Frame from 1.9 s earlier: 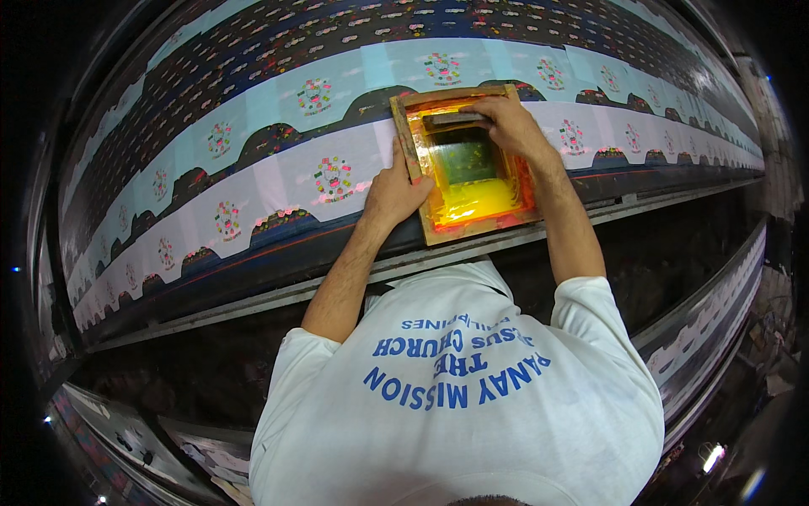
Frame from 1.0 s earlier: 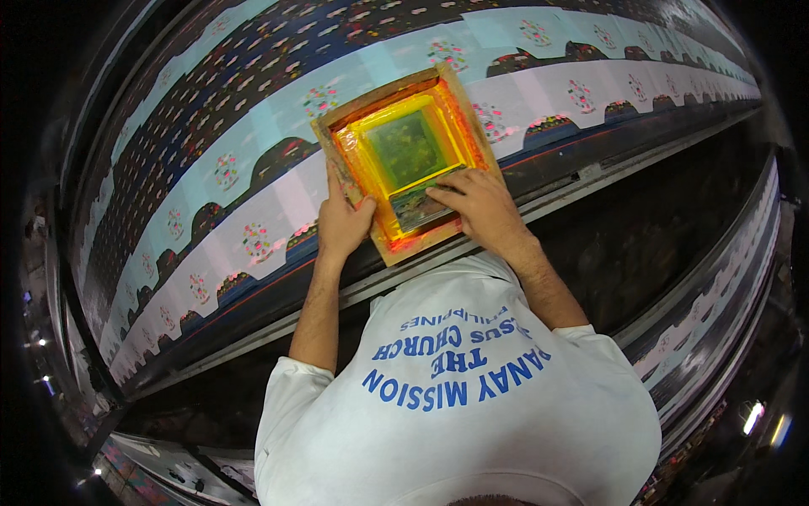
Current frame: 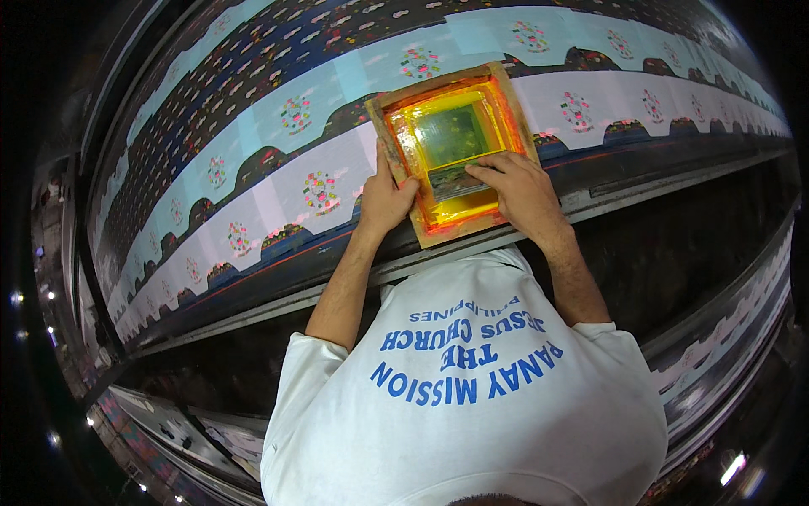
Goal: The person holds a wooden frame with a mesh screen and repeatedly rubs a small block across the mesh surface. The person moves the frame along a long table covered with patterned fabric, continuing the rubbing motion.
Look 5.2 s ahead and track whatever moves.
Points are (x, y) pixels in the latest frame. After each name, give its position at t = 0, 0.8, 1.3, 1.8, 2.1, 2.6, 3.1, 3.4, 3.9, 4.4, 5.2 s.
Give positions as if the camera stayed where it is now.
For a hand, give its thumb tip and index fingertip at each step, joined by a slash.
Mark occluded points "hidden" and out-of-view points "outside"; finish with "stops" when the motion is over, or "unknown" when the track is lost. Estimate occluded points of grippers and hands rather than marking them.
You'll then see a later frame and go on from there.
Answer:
wooden screen printing frame: (456, 156) (456, 155) (456, 154) (455, 152) (450, 153) (460, 158) (461, 156) (509, 136) (570, 128) stops
small dark squeegee block: (461, 178) (425, 117) (458, 204) (446, 103) (459, 150) (467, 200) (465, 197) (515, 180) (581, 167) (582, 157) (560, 94)
left hand: (413, 181)/(373, 142) (410, 172)/(375, 141) (397, 161)/(374, 142) (397, 159)/(378, 137) (399, 164)/(381, 142) (412, 164)/(390, 147) (421, 179)/(378, 140) (464, 161)/(419, 117) (526, 145)/(489, 101) (526, 145)/(493, 100) (540, 142)/(495, 106)
right hand: (498, 187)/(473, 167) (461, 117)/(432, 107) (491, 203)/(466, 187) (480, 103)/(451, 89) (496, 151)/(471, 138) (500, 207)/(475, 187) (503, 205)/(476, 186) (551, 184)/(526, 167) (605, 177)/(588, 156) (603, 168)/(589, 146) (588, 99)/(568, 85)

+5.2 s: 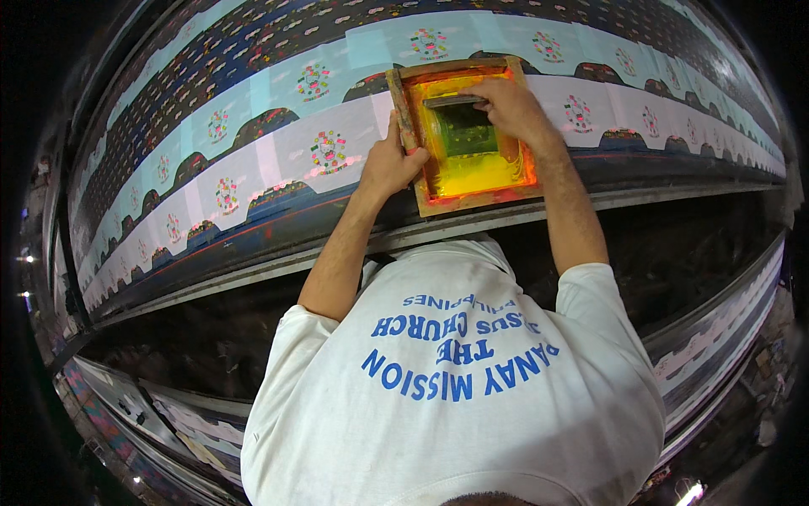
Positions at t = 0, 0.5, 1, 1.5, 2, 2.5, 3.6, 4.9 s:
wooden screen printing frame: (465, 137) (466, 140) (465, 136) (564, 126) (568, 125) (565, 127) (609, 121) (631, 131)
small dark squeegee block: (456, 101) (461, 121) (475, 170) (576, 160) (579, 160) (567, 105) (618, 156) (639, 109)
left hand: (425, 152)/(391, 115) (425, 154)/(388, 116) (419, 155)/(383, 113) (521, 138)/(488, 94) (525, 138)/(495, 94) (531, 136)/(500, 91) (573, 131)/(548, 83) (613, 138)/(592, 99)
right hand: (489, 105)/(467, 91) (499, 124)/(472, 109) (506, 182)/(485, 158) (596, 171)/(582, 148) (597, 174)/(585, 150) (591, 120)/(575, 101) (631, 169)/(624, 147) (651, 115)/(641, 102)

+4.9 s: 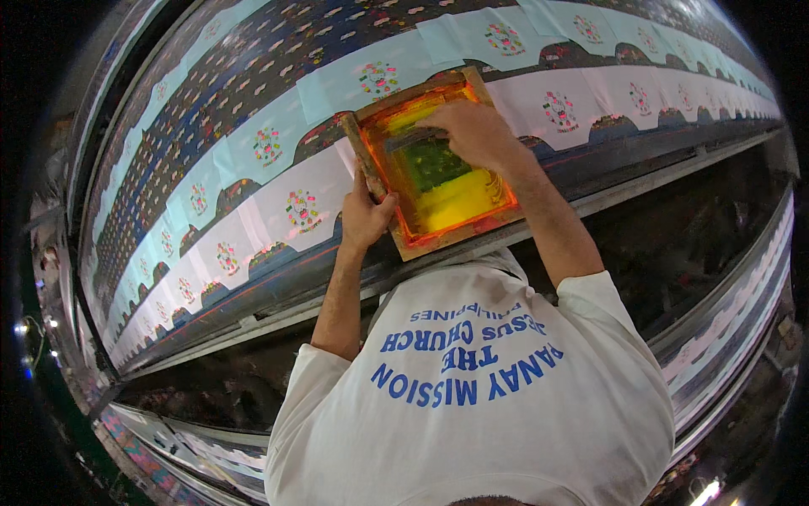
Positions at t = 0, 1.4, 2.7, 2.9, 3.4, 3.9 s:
wooden screen printing frame: (435, 164) (559, 127) (554, 131) (559, 129) (602, 111) (632, 112)
small dark squeegee block: (417, 138) (571, 168) (560, 129) (572, 167) (616, 154) (646, 147)
left hand: (391, 196)/(359, 156) (513, 149)/(483, 105) (520, 152)/(479, 108) (520, 151)/(479, 108) (562, 134)/(530, 89) (601, 126)/(577, 83)
right hand: (446, 134)/(423, 123) (590, 179)/(576, 158) (590, 135)/(566, 117) (597, 177)/(578, 155) (632, 167)/(620, 143) (656, 160)/(649, 137)

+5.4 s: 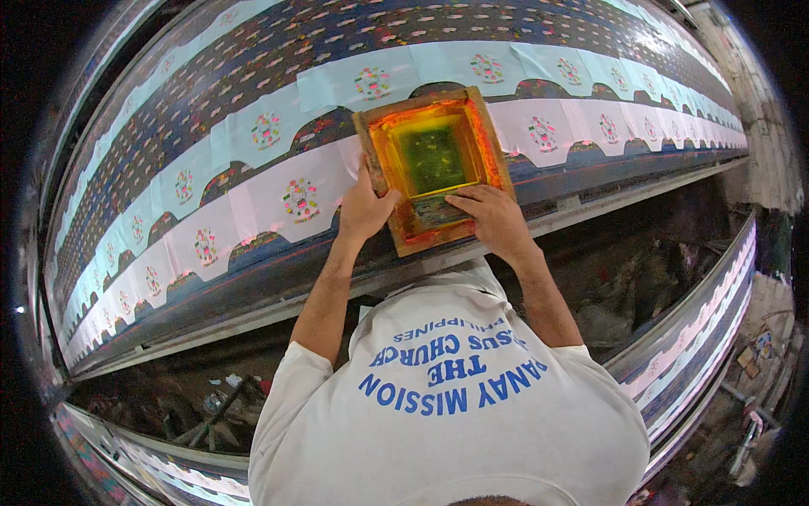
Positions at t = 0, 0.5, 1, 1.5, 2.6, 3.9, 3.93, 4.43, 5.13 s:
wooden screen printing frame: (436, 171) (516, 146) (538, 147) (529, 147) (572, 139) (596, 142) (597, 141) (601, 142) (639, 135)
small dark squeegee block: (445, 210) (524, 186) (547, 183) (537, 150) (580, 169) (596, 119) (595, 115) (610, 165) (648, 161)
left hand: (393, 190)/(361, 150) (474, 163)/(447, 120) (496, 161)/(475, 122) (498, 161)/(474, 119) (541, 151)/(518, 109) (578, 149)/(558, 118) (579, 149)/(559, 117) (583, 147)/(560, 117) (619, 142)/(607, 114)
right hand: (475, 217)/(449, 198) (547, 196)/(532, 174) (563, 196)/(552, 173) (555, 157)/(542, 141) (596, 178)/(585, 160) (607, 126)/(598, 115) (607, 122)/(598, 112) (624, 172)/(615, 155) (654, 173)/(651, 156)

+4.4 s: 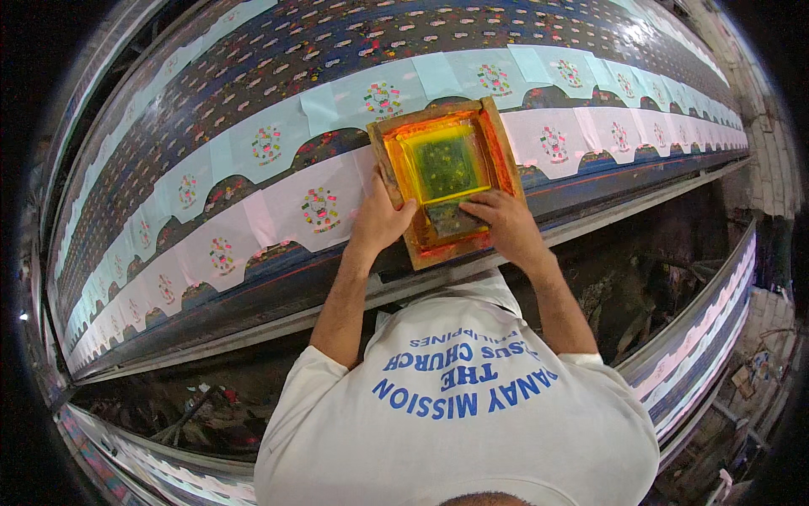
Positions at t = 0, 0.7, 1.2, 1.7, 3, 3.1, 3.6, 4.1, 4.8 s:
wooden screen printing frame: (449, 183) (532, 158) (550, 155) (536, 155) (578, 149) (595, 147) (616, 147) (605, 144) (612, 149)
small dark squeegee block: (456, 216) (540, 197) (567, 196) (535, 138) (585, 182) (600, 177) (622, 173) (607, 139) (620, 174)
left hand: (411, 199)/(382, 163) (486, 175)/(467, 137) (503, 172)/(483, 136) (510, 169)/(489, 131) (544, 163)/(519, 124) (566, 158)/(543, 119) (591, 156)/(569, 118) stops
right hand: (485, 223)/(465, 201) (557, 212)/(546, 189) (578, 205)/(570, 189) (554, 146)/(540, 133) (598, 197)/(593, 174) (613, 193)/(608, 171) (631, 186)/(627, 166) (619, 148)/(611, 135) (635, 184)/(625, 165)

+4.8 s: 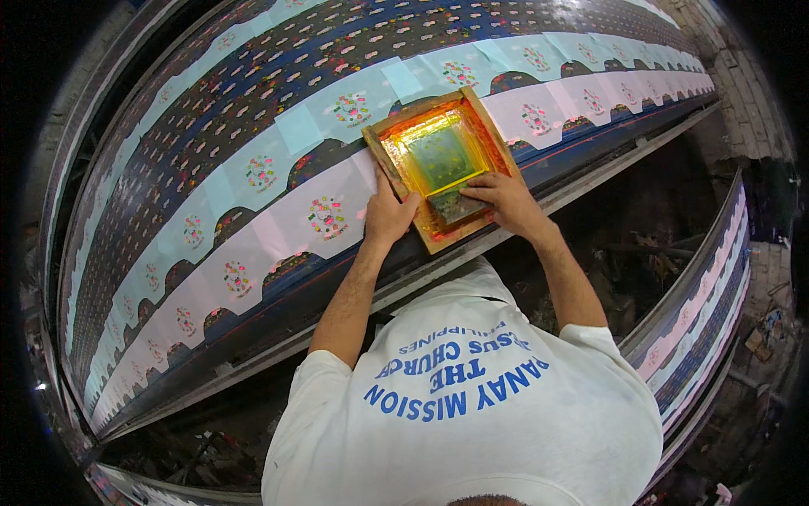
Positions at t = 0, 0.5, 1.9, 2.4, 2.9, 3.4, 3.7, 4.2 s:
wooden screen printing frame: (446, 171) (488, 142) (524, 132) (528, 137) (542, 125) (588, 112) stops
small dark squeegee block: (459, 202) (501, 181) (523, 116) (524, 116) (557, 151) (601, 136) (603, 136) (583, 100)
left hand: (412, 193)/(377, 160) (454, 169)/(414, 133) (504, 149)/(464, 121) (506, 153)/(462, 127) (515, 148)/(479, 114) (567, 128)/(536, 98) stops
right hand: (490, 205)/(463, 189) (529, 188)/(510, 169) (540, 120)/(525, 110) (546, 118)/(526, 108) (576, 161)/(562, 142) (614, 146)/(604, 128) (616, 147)/(606, 128) (600, 105)/(586, 94)

